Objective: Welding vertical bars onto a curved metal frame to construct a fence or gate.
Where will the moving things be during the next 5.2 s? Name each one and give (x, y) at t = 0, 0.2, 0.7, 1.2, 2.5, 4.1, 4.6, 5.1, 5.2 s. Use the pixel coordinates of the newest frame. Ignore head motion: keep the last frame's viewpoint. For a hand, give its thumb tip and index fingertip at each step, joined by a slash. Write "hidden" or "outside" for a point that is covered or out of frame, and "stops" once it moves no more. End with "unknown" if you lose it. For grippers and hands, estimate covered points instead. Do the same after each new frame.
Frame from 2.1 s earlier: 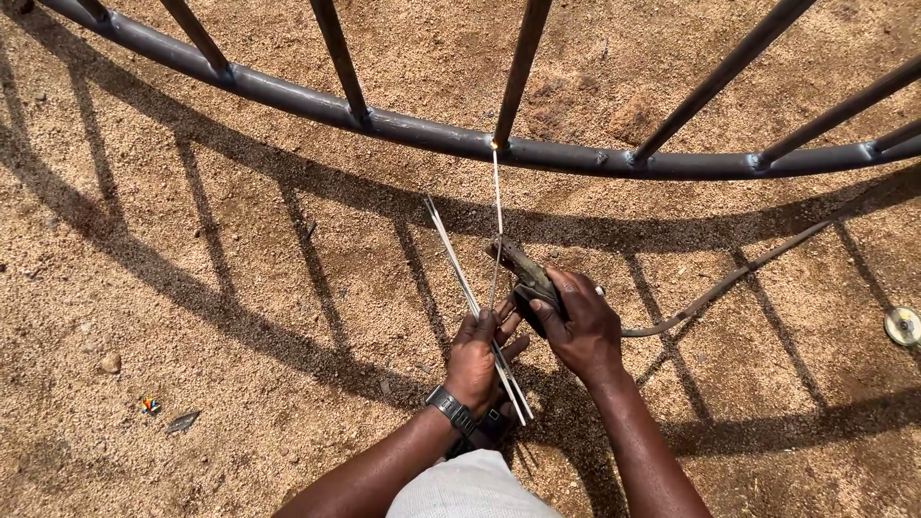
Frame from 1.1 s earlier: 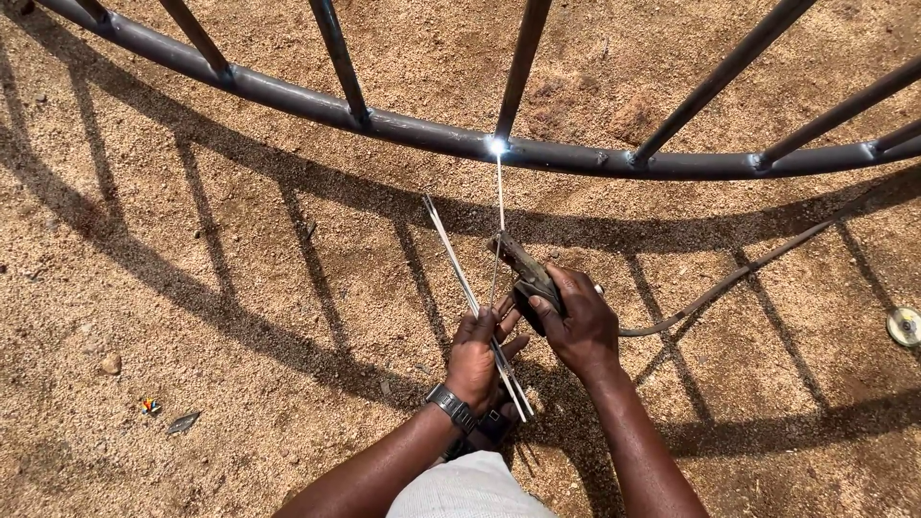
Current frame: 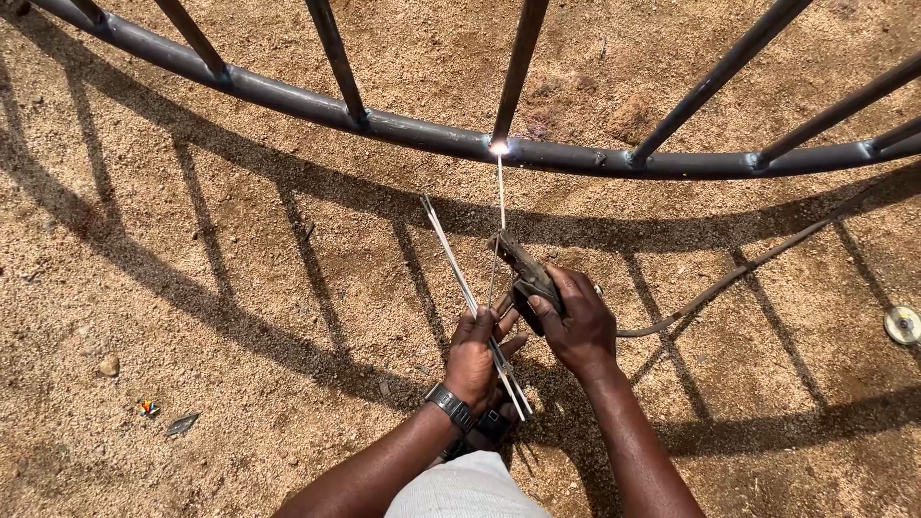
welding electrode holder with electrode: (530, 275) (530, 274) (531, 271) (530, 272) (537, 286) (694, 357) (692, 363) (672, 325) (609, 319)
bundle of welding rods: (473, 307) (474, 306) (470, 304) (471, 303) (422, 323) hidden hidden outside outside
left hand: (481, 308)/(494, 309) (480, 307)/(494, 310) (480, 305)/(495, 304) (480, 306)/(492, 309) (428, 316)/(446, 326) unknown
right hand: (536, 297)/(550, 268) (536, 297)/(550, 267) (537, 295)/(555, 265) (535, 296)/(552, 265) (540, 307)/(555, 278) (684, 385)/(712, 363) (710, 406)/(722, 365) (687, 371)/(701, 312) (628, 361)/(638, 301)

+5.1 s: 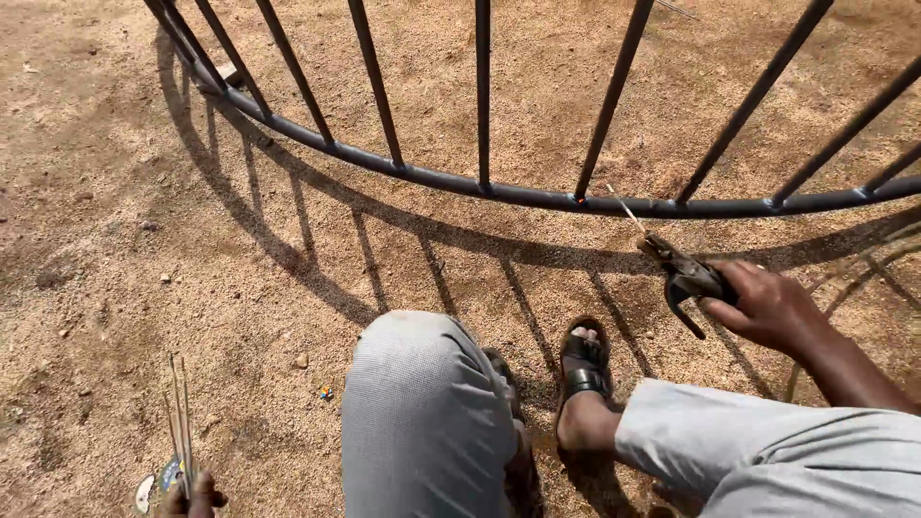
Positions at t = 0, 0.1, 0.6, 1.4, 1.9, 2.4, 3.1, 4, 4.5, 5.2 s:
welding electrode holder with electrode: (692, 276) (646, 265) (543, 247) (509, 219) (514, 220) (516, 219) (515, 217) (523, 215) (523, 220) (530, 219)
bundle of welding rods: (184, 446) (116, 375) (232, 221) (318, 262) (310, 267) (310, 274) (308, 279) stops
left hand: (198, 474)/(204, 469) (139, 402)/(145, 407) (218, 234)/(196, 244) (324, 267)/(325, 270) (317, 276)/(311, 280) (313, 280)/(309, 286) stops
right hand: (706, 307)/(713, 267) (662, 292)/(666, 252) (557, 264)/(560, 228) (516, 238)/(522, 203) (523, 240)/(530, 207) (522, 237)/(533, 206) (524, 232)/(529, 201) (530, 234)/(538, 204) (531, 238)/(534, 205) (536, 239)/(543, 207)

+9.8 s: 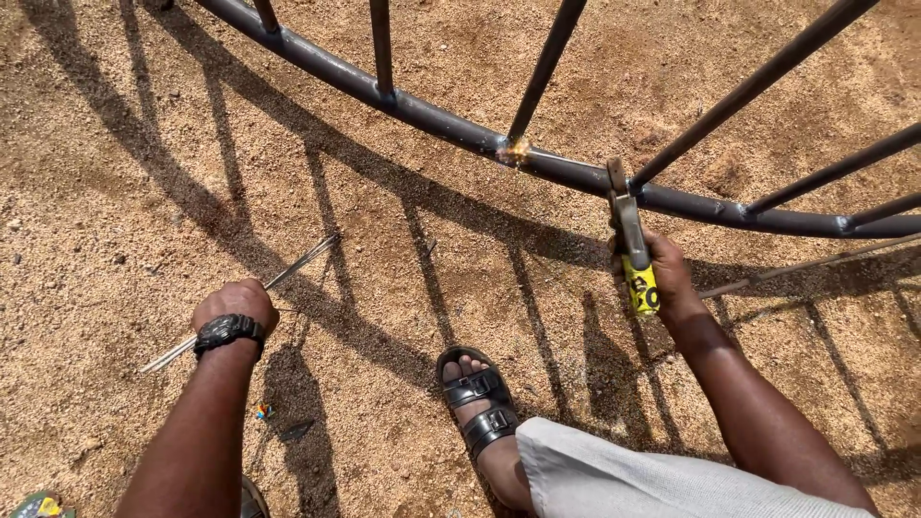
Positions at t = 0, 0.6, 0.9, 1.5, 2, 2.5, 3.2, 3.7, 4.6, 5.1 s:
welding electrode holder with electrode: (633, 245) (566, 252) (557, 250) stops
right hand: (635, 236)/(618, 225) (571, 278)/(585, 242) (566, 277)/(577, 240) (565, 273)/(576, 235) (563, 272)/(574, 234) stops

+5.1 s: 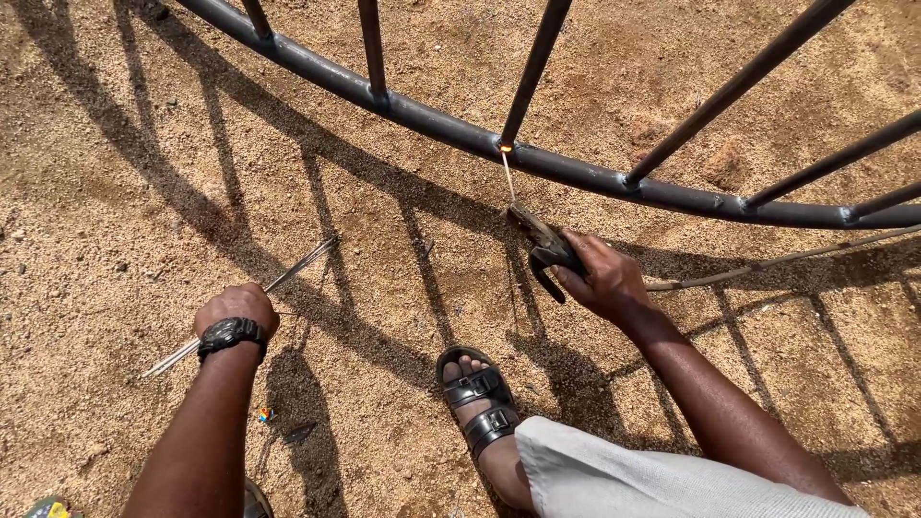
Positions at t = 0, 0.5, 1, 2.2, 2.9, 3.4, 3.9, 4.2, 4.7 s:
bundle of welding rods: (246, 304) (247, 304) (245, 304) (408, 166) (441, 140) (448, 141) (450, 142) (450, 143) (451, 156)
left hand: (259, 306)/(245, 310) (259, 306)/(246, 312) (258, 305)/(246, 311) (428, 184)/(422, 188) (452, 156)/(449, 157) (453, 158)/(446, 153) (455, 160)/(450, 157) (459, 160)/(451, 160) (458, 169)/(448, 171)

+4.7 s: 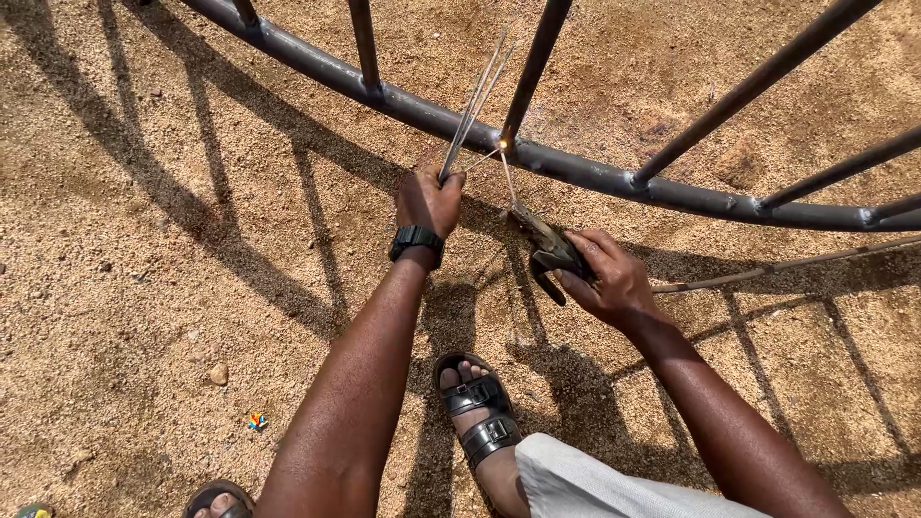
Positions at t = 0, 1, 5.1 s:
welding electrode holder with electrode: (551, 248) (549, 245) (350, 229)
bundle of welding rods: (449, 158) (408, 200) hidden
left hand: (456, 173)/(446, 174) (423, 204)/(422, 222) unknown
right hand: (559, 274)/(571, 236) (558, 272)/(570, 235) (352, 255)/(362, 233)

